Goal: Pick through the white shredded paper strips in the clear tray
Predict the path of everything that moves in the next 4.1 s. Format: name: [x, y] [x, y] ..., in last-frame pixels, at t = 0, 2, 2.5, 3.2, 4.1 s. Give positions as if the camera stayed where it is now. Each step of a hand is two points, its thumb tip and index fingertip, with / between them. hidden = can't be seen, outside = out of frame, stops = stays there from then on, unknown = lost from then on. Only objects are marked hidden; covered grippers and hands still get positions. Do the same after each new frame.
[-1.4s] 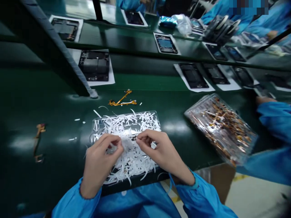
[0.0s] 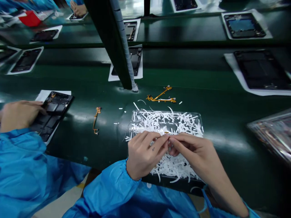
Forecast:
orange flex cable: [167, 136] [195, 138] [170, 141] [169, 137] [168, 132]
left hand: [163, 141]/[166, 136] [158, 139]/[156, 139] [169, 146]/[171, 144] [171, 142]/[170, 140] [163, 136]/[166, 128]
right hand: [170, 141]/[163, 137] [203, 158]/[191, 136] [184, 152]/[173, 129] [173, 139]/[176, 141] [174, 145]/[173, 141]

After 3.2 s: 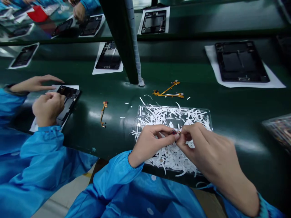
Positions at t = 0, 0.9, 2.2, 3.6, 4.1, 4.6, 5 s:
orange flex cable: [177, 132] [176, 127] [97, 120] [98, 109] stops
orange flex cable: [168, 89] [168, 89] [168, 89] [158, 84] [171, 78] [154, 126] [159, 131]
left hand: [180, 137]/[178, 135] [172, 130]/[175, 123] [101, 139]/[111, 128] [125, 136]/[128, 141] [131, 135]/[133, 140] [157, 129]/[153, 116] [159, 132]/[156, 126]
right hand: [182, 134]/[185, 136] [183, 140]/[182, 135] [92, 103]/[96, 107] [162, 88]/[162, 89] [173, 80]/[171, 83] [169, 130]/[164, 136] [166, 139]/[164, 145]

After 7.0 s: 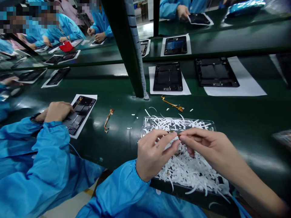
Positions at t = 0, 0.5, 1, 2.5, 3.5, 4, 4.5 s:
orange flex cable: [179, 136] [175, 137] [180, 141] [184, 145] [181, 139] [178, 144] [202, 143]
left hand: [174, 141]/[175, 134] [171, 139]/[174, 136] [173, 142]/[176, 137] [184, 149]/[188, 144] [171, 142]/[172, 139] [170, 142]/[172, 142] [191, 153]/[190, 140]
right hand: [182, 139]/[177, 138] [178, 141]/[176, 143] [185, 144]/[182, 143] [181, 147]/[175, 145] [183, 144]/[178, 143] [185, 149]/[180, 151] [206, 155]/[193, 125]

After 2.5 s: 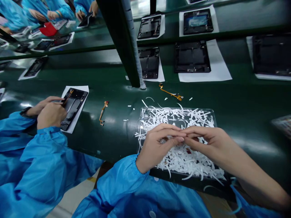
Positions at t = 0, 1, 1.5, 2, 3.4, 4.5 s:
orange flex cable: [183, 136] [180, 130] [177, 136] [205, 134] [179, 132] [173, 124]
left hand: [184, 140]/[188, 135] [170, 134]/[171, 131] [169, 134]/[170, 134] [191, 145]/[191, 131] [183, 136]/[179, 123] [172, 128]/[169, 116]
right hand: [181, 139]/[174, 136] [183, 136]/[177, 134] [185, 141]/[179, 142] [208, 147]/[195, 115] [189, 130]/[189, 137] [183, 130]/[182, 130]

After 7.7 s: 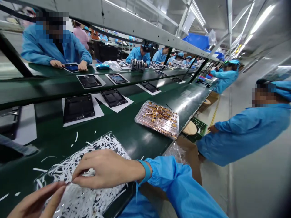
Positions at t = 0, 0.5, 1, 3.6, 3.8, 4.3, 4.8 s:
orange flex cable: [69, 183] [73, 175] [75, 177] [75, 175] [66, 175] [89, 172] [72, 178]
right hand: [71, 184]/[74, 181] [78, 177]/[75, 174] [82, 175]/[81, 179] [82, 176]/[82, 178] [87, 175]/[88, 178] [84, 177]/[81, 181] [102, 160]/[94, 150]

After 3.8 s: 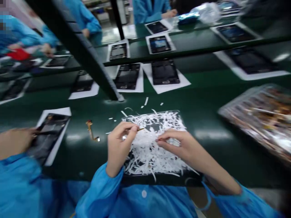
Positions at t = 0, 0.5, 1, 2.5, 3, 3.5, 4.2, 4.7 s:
orange flex cable: [139, 129] [152, 138] [138, 134] [149, 132] [145, 130] [147, 129] [145, 127] [144, 127]
left hand: [133, 127]/[137, 128] [150, 139]/[153, 137] [143, 138]/[145, 132] unknown
right hand: [156, 142]/[156, 144] [154, 142]/[149, 142] [175, 138]/[167, 123] [155, 133]/[155, 132] [154, 131]/[153, 130] [152, 130]/[155, 131] [149, 134]/[154, 139] [148, 135]/[145, 130]

